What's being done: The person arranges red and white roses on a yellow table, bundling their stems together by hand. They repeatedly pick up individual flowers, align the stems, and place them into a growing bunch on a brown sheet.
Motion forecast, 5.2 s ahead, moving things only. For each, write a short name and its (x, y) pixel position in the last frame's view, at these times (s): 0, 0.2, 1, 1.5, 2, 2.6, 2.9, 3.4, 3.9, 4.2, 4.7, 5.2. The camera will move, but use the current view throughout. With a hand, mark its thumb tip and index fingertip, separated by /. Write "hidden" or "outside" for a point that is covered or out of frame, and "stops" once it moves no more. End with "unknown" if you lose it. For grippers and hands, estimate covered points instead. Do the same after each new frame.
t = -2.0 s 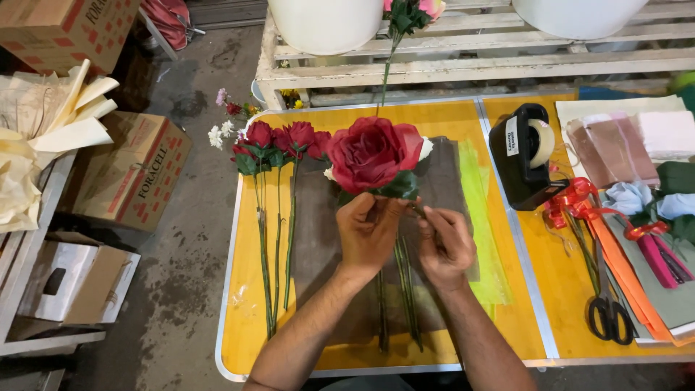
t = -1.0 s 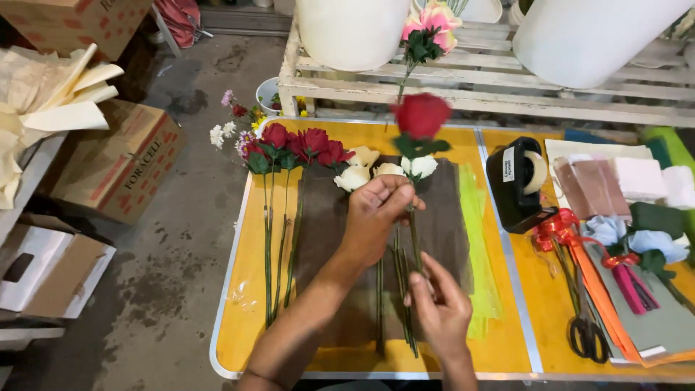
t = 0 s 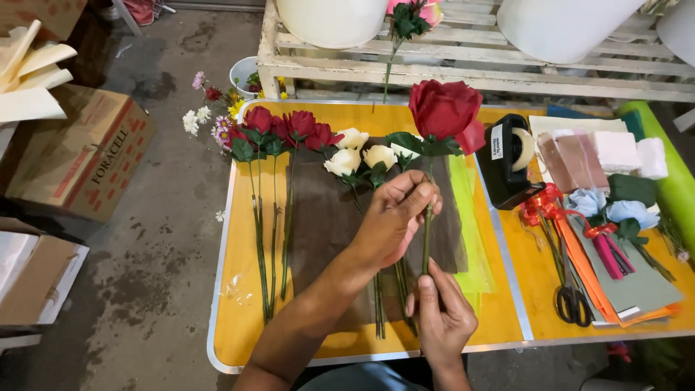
red rose with leaves and long stem: (445, 113) (444, 114) (418, 119) (419, 121) (418, 122) (389, 99) (398, 102) (412, 105) (424, 111) (444, 99) (267, 118) (306, 138)
left hand: (431, 188)/(428, 200) (430, 189)/(429, 201) (414, 179)/(415, 180) (421, 180)/(421, 191) (419, 181)/(420, 190) (388, 158)/(391, 162) (394, 163)/(396, 168) (401, 164)/(403, 167) (413, 167)/(413, 171) (402, 167)/(406, 165) (74, 190)/(79, 163) (108, 169)/(114, 145)
right hand: (424, 282)/(427, 262) (426, 285)/(427, 264) (416, 277)/(423, 260) (417, 280)/(424, 263) (420, 280)/(423, 260) (406, 267)/(401, 253) (405, 268)/(399, 254) (409, 266)/(402, 253) (411, 267)/(407, 253) (384, 260)/(383, 256) (278, 235)/(281, 237) (311, 205)/(313, 203)

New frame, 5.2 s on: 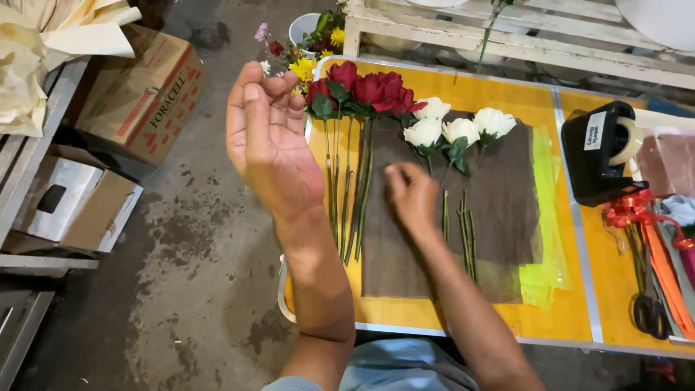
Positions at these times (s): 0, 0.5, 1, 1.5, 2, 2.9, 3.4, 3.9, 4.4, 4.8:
red rose with a drooping petal: (403, 102) (420, 97) (533, 64) (502, 83) (491, 79) (471, 73) (540, 47) (535, 52) (528, 56) (582, 52)
green stem piece: hidden hidden hidden hidden (481, 236) (538, 243) (566, 256) (558, 261) (553, 263) (535, 263)
left hand: (254, 94)/(258, 70) (337, 81)/(353, 62) (500, 143)/(502, 140) (524, 146)/(523, 149) (497, 116)/(502, 116) (552, 148)/(555, 131) (607, 183)/(603, 183) (609, 191)/(609, 191) (610, 194)/(605, 195) (603, 191)/(595, 193)
right hand: (390, 169)/(389, 168) (446, 159)/(445, 167) (505, 174)/(503, 168) (498, 219)/(495, 212) (485, 240)/(485, 235) (537, 239)/(535, 230) (559, 248)/(559, 240) (553, 251)/(556, 245) (551, 254)/(557, 246) (536, 254)/(542, 245)

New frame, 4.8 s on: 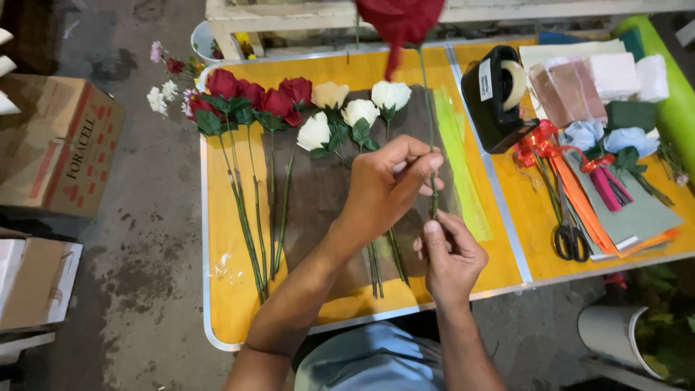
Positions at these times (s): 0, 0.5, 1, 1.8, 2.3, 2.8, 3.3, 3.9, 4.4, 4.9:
red rose with a drooping petal: (401, 18) (433, 25) (421, 24) (321, 1) outside outside outside outside outside outside
green stem piece: (432, 234) (427, 237) (420, 240) (398, 206) (396, 199) (396, 214) (405, 212) (407, 217) (406, 189) (398, 210)
left hand: (440, 158)/(440, 160) (432, 158)/(434, 166) (420, 151)/(422, 157) (368, 115)/(373, 114) (379, 114)/(381, 124) (390, 121)/(389, 132) (393, 125)/(393, 130) (401, 133)/(399, 138) (378, 111)/(377, 119) (390, 118)/(389, 128)
right hand: (431, 225)/(434, 214) (428, 224)/(429, 213) (418, 221)/(418, 209) (400, 208)/(403, 196) (393, 179)/(392, 172) (398, 181)/(388, 175) (401, 177)/(404, 172) (408, 178)/(397, 184) (397, 156)/(394, 152) (395, 165)/(383, 165)

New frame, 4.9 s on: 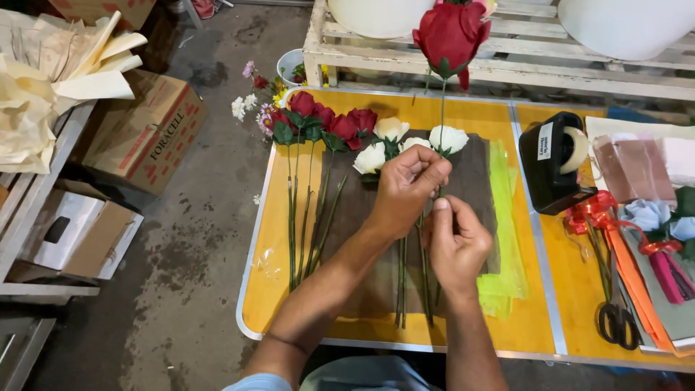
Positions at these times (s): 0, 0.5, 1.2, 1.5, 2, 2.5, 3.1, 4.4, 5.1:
red rose with a drooping petal: (450, 38) (396, 53) (433, 89) (441, 72) (445, 62) (375, 63) (327, 97) (339, 106) (339, 106)
green stem piece: (439, 244) (433, 236) (435, 260) (430, 263) (401, 258) (336, 242) (304, 231) (330, 207) (330, 207)
white rose with short stem: (369, 159) (369, 159) (369, 159) (369, 159) (369, 159) (369, 159) (369, 159) (448, 142) (479, 156)
left hand: (448, 161)/(444, 169) (426, 147)/(429, 154) (443, 161)/(448, 162) (442, 161)/(450, 165) (420, 155)/(426, 158) (345, 140)/(349, 139) (208, 110)/(224, 101) (289, 105)/(298, 96) (340, 113)/(345, 107)
right hand: (444, 203)/(433, 200) (436, 203)/(437, 196) (448, 209)/(445, 211) (444, 213)/(435, 215) (435, 199)/(418, 204) (352, 224)/(352, 210) (307, 213)/(310, 211) (442, 171)/(453, 166) (467, 191)/(470, 186)

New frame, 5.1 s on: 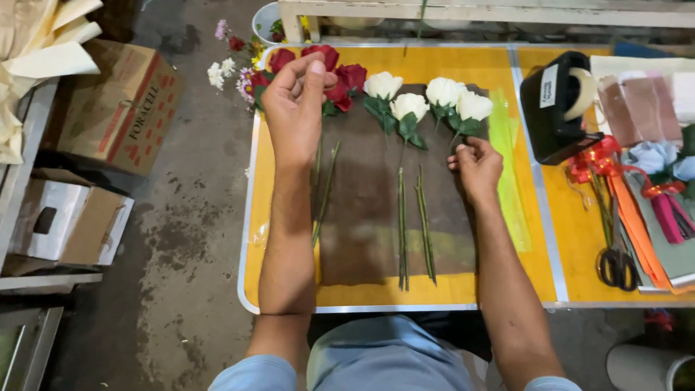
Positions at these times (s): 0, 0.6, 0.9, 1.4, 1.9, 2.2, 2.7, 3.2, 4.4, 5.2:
white rose with green leaves: (409, 108) (409, 108) (408, 106) (427, 85) (424, 43) (437, 29) (404, 36) (409, 45) (368, 15) (380, 18)
green stem piece: (426, 225) (426, 225) (424, 221) (440, 213) (450, 206) (449, 206) (451, 198) (458, 198) (463, 200) (465, 220)
left hand: (317, 66)/(323, 59) (397, 145)/(400, 146) (406, 156)/(399, 158) (405, 142)/(403, 140) (409, 116)/(413, 114) (415, 114)/(423, 109) (407, 109)/(419, 105) (416, 114)/(427, 112) (400, 93)/(411, 87) (444, 112)/(454, 99)
right hand: (461, 146)/(464, 140) (468, 149)/(468, 145) (418, 210)/(420, 199) (438, 202)/(445, 188) (449, 193)/(454, 186) (446, 192)/(449, 187) (455, 189)/(462, 176) (459, 187)/(462, 179) (469, 184)/(468, 177) (457, 202)/(459, 191)

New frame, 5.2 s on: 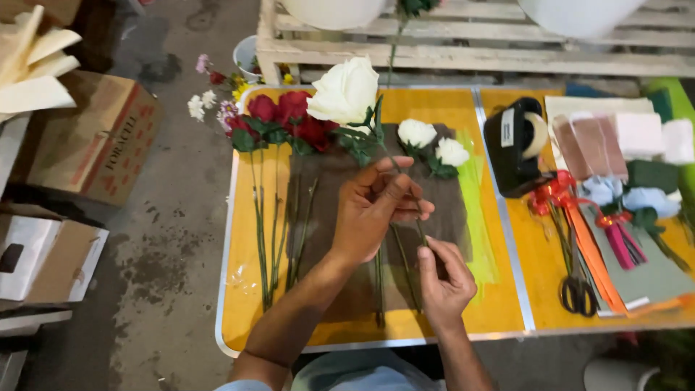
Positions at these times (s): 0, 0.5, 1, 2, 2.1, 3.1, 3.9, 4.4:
white rose with green leaves: (345, 93) (405, 100) (393, 85) (404, 83) (403, 83) (425, 95) (418, 106) (430, 111)
green stem piece: (433, 266) (451, 275) (439, 271) (433, 266) (433, 266) (426, 267) (428, 262) (431, 268)
left hand: (404, 181)/(413, 167) (431, 199)/(439, 189) (419, 188)/(425, 177) (418, 193)/(423, 188) (416, 193)/(423, 192) (423, 195)/(428, 197) (427, 197)/(426, 203) (435, 200)/(430, 209)
right hand: (424, 251)/(426, 241) (442, 264)/(445, 253) (433, 259)/(437, 248) (426, 261)/(432, 248) (427, 260)/(431, 249) (424, 261)/(425, 249) (423, 247)/(429, 235) (433, 248)/(428, 243)

